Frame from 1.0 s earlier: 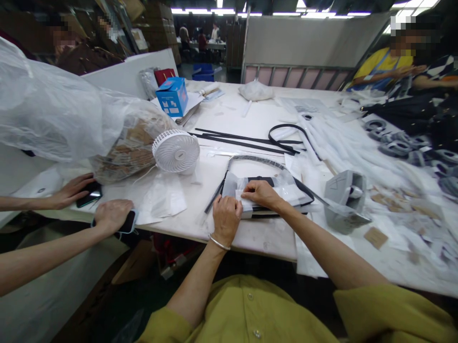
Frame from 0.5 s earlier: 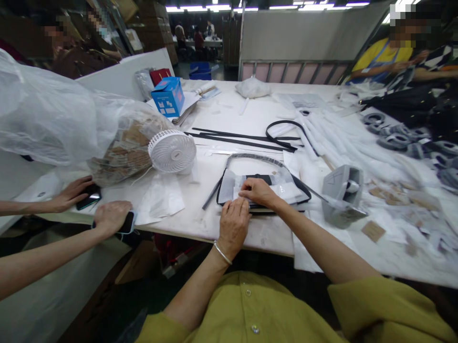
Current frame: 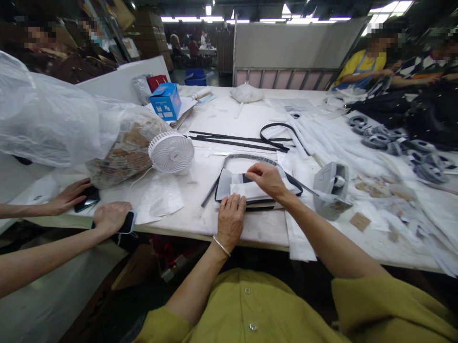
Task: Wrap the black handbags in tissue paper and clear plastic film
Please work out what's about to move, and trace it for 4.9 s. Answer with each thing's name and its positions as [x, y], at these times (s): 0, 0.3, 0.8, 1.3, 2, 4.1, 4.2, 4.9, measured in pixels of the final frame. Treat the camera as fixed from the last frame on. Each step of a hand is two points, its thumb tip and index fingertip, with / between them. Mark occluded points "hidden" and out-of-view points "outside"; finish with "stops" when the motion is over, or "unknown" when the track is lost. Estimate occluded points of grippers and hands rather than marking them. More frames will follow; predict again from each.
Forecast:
black handbag wrapped in white tissue: [256, 188] [255, 187] [255, 186] [253, 185] [251, 182] [247, 183] [249, 185] [251, 185]
piece of clear adhesive tape: hidden hidden hidden [345, 199] [341, 208] [232, 184] stops
left hand: [241, 208]/[246, 197] [240, 208]/[247, 198] [243, 208]/[245, 193] [236, 204]/[243, 193] [233, 203]/[241, 191] [230, 204]/[237, 193] [230, 204]/[237, 193] [239, 201]/[235, 196]
right hand: [248, 174]/[249, 175] [357, 175]/[357, 176] [347, 190]/[347, 198] [353, 187]/[356, 192] [345, 206]/[354, 215] [233, 169]/[230, 170] unknown

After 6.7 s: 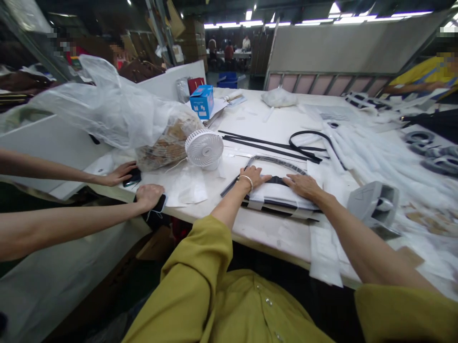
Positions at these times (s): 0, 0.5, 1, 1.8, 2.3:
black handbag wrapped in white tissue: [278, 192] [273, 190] [275, 191] [272, 189] [265, 187]
left hand: [270, 175]/[261, 170] [234, 172]/[237, 176] [252, 171]/[246, 176] [248, 173]/[244, 171] [241, 172]/[240, 174]
right hand: [284, 178]/[285, 175] [287, 194]/[286, 183] [322, 206]/[315, 208] [291, 236]/[291, 227] [314, 238]/[315, 242]

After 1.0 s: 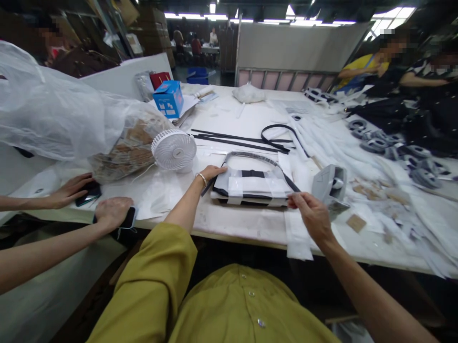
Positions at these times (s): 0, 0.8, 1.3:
black handbag wrapped in white tissue: [252, 186] [249, 184] [243, 182]
left hand: [229, 169]/[224, 174] [225, 171]/[222, 170] [219, 171]/[218, 173]
right hand: [292, 194]/[288, 196] [270, 226]/[269, 217] [290, 223]/[290, 227]

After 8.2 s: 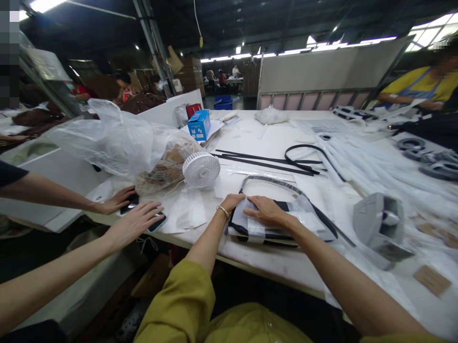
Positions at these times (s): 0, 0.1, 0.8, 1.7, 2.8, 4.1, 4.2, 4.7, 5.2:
brown hang tag with string: [432, 279] [432, 279] [432, 279] [432, 279] [424, 276] [315, 267] [311, 275] [278, 268] [273, 262]
left hand: [245, 196]/[245, 200] [245, 194]/[245, 200] [245, 191]/[245, 200] [250, 196]/[245, 202] [237, 198]/[235, 197] [298, 240]/[294, 245] [294, 241]/[291, 245] [291, 238]/[286, 245] [285, 245]/[280, 240]
right hand: [245, 210]/[246, 199] [247, 205]/[247, 197] [246, 194]/[246, 194] [299, 201]/[300, 197] [419, 271]/[435, 277] [314, 250]/[312, 245] [313, 258]/[308, 251] [284, 250]/[280, 242] [282, 243]/[286, 240]

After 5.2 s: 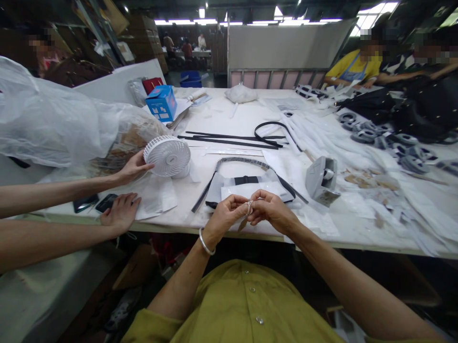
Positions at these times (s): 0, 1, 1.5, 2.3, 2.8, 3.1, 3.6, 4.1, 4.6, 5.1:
brown hang tag with string: [243, 223] [242, 215] [244, 222] [236, 235] [236, 232] [235, 226] [244, 214] [242, 203] [235, 186] [230, 183]
left hand: [250, 205]/[248, 204] [245, 202]/[242, 208] [248, 212]/[247, 205] [249, 207]/[252, 218] [238, 204]/[242, 212] [236, 188]/[241, 191] [247, 174]/[249, 169] [246, 203]/[251, 218] [211, 174]/[212, 176] [217, 173]/[218, 170]
right hand: [248, 205]/[253, 203] [245, 206]/[245, 208] [244, 203]/[248, 207] [248, 199]/[253, 204] [241, 213]/[245, 219] [244, 200]/[248, 205] [247, 192]/[250, 199] [251, 177]/[248, 186] [221, 172]/[223, 171] [218, 176]/[218, 174]

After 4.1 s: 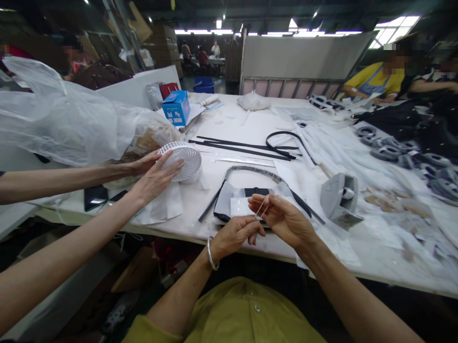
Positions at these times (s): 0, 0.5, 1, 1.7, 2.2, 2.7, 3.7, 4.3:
brown hang tag with string: [260, 225] [246, 198] [242, 195] [240, 192] [231, 186] [225, 179] [214, 176] [210, 191]
left hand: [260, 221]/[264, 237] [221, 182]/[222, 185] [227, 181]/[228, 178] [220, 176]/[221, 179] [223, 175]/[223, 176] [225, 177]/[225, 176] [210, 174]/[208, 180] [204, 191]/[201, 190]
right hand: [269, 195]/[263, 202] [231, 181]/[234, 181] [228, 185]/[228, 183] [238, 185]/[233, 177] [229, 182]/[227, 178] [222, 183]/[223, 177] [226, 180]/[224, 173] [226, 179]/[222, 178]

